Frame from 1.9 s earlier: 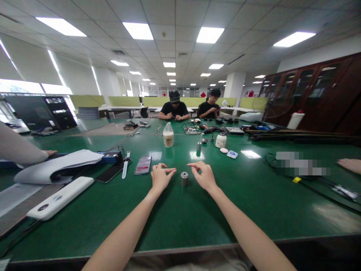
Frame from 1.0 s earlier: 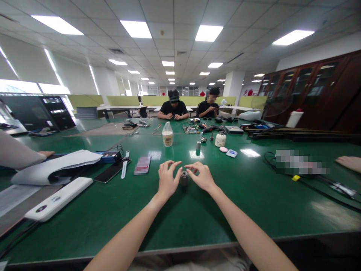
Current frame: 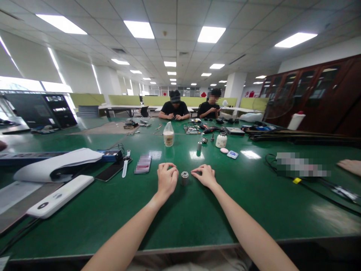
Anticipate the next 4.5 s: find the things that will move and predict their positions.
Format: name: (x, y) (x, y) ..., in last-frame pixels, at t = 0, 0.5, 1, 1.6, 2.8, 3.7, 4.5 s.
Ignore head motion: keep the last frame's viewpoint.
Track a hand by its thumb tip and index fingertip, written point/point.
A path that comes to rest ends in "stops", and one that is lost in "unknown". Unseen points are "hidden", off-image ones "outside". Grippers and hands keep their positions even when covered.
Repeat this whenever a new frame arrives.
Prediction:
left hand: (174, 171)/(178, 177) (174, 171)/(178, 177) (184, 172)/(185, 170) (181, 167)/(182, 167) (185, 172)/(185, 171) (176, 167)/(177, 168) (177, 168)/(179, 169)
right hand: (192, 172)/(193, 171) (185, 171)/(183, 170) (189, 169)/(185, 166) (189, 169)/(185, 168) (189, 168)/(185, 168) (185, 172)/(185, 173) (195, 169)/(195, 170)

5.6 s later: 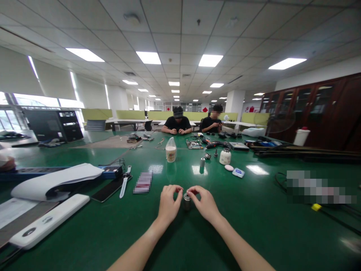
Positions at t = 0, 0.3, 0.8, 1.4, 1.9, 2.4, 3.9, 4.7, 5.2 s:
left hand: (181, 191)/(183, 192) (184, 192)/(185, 192) (189, 195)/(189, 194) (177, 194)/(177, 193) (187, 194)/(188, 193) (174, 184)/(166, 173) (181, 191)/(180, 186) (177, 191)/(176, 190) (184, 190)/(185, 189)

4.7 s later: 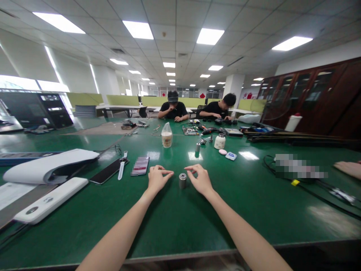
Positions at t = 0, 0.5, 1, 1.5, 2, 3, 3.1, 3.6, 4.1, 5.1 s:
left hand: (173, 172)/(172, 171) (179, 171)/(180, 170) (182, 174)/(183, 173) (175, 170)/(177, 169) (175, 171)/(177, 169) (176, 171)/(178, 170) (177, 172)/(178, 171) (179, 173)/(180, 172) (176, 168)/(177, 166) (182, 175)/(183, 173)

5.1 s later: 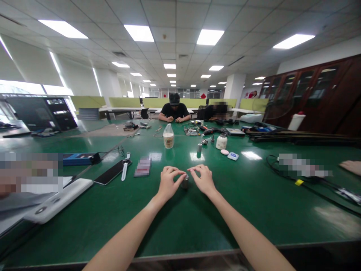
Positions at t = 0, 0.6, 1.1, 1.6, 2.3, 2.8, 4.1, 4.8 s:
left hand: (185, 176)/(185, 174) (180, 172)/(182, 171) (181, 174)/(182, 175) (180, 175)/(181, 174) (181, 176)/(182, 175) (181, 175)/(182, 175) (186, 175)/(186, 175) (177, 173)/(176, 174)
right hand: (192, 170)/(188, 171) (186, 176)/(185, 174) (192, 168)/(192, 168) (193, 173)/(193, 173) (185, 175)/(184, 175) (186, 175)/(185, 175) (192, 171)/(189, 168) (192, 171)/(190, 169)

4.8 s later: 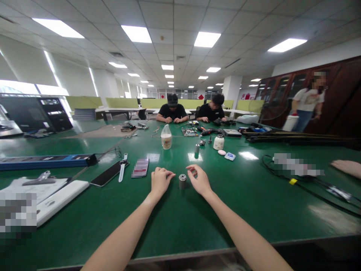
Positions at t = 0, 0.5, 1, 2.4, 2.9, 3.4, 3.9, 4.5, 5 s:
left hand: (175, 174)/(174, 175) (183, 175)/(184, 176) (178, 173)/(180, 172) (174, 175)/(179, 177) (180, 175)/(181, 175) (180, 175)/(181, 175) (181, 175)/(181, 174) (184, 175)/(184, 175) (173, 176)/(172, 175)
right hand: (190, 172)/(187, 169) (190, 172)/(187, 170) (183, 177)/(182, 176) (184, 175)/(181, 173) (184, 176)/(182, 174) (182, 174)/(181, 174) (185, 173)/(185, 173) (192, 165)/(195, 170) (192, 167)/(194, 171)

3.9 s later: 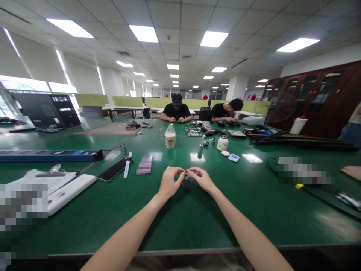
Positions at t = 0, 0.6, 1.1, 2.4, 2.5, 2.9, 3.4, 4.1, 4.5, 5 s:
left hand: (184, 173)/(185, 172) (187, 174)/(187, 174) (176, 175)/(176, 174) (184, 172)/(184, 172) (186, 174)/(186, 173) (187, 174)/(187, 173) (178, 171)/(182, 170) (181, 172)/(184, 172) (182, 173)/(184, 172) (184, 174)/(185, 173)
right hand: (189, 172)/(188, 172) (196, 165)/(198, 170) (195, 166)/(197, 170) (193, 168)/(196, 172) (193, 167)/(196, 172) (193, 169)/(195, 173) (186, 175)/(184, 174) (194, 172)/(194, 172) (187, 174)/(185, 173) (187, 174)/(188, 177)

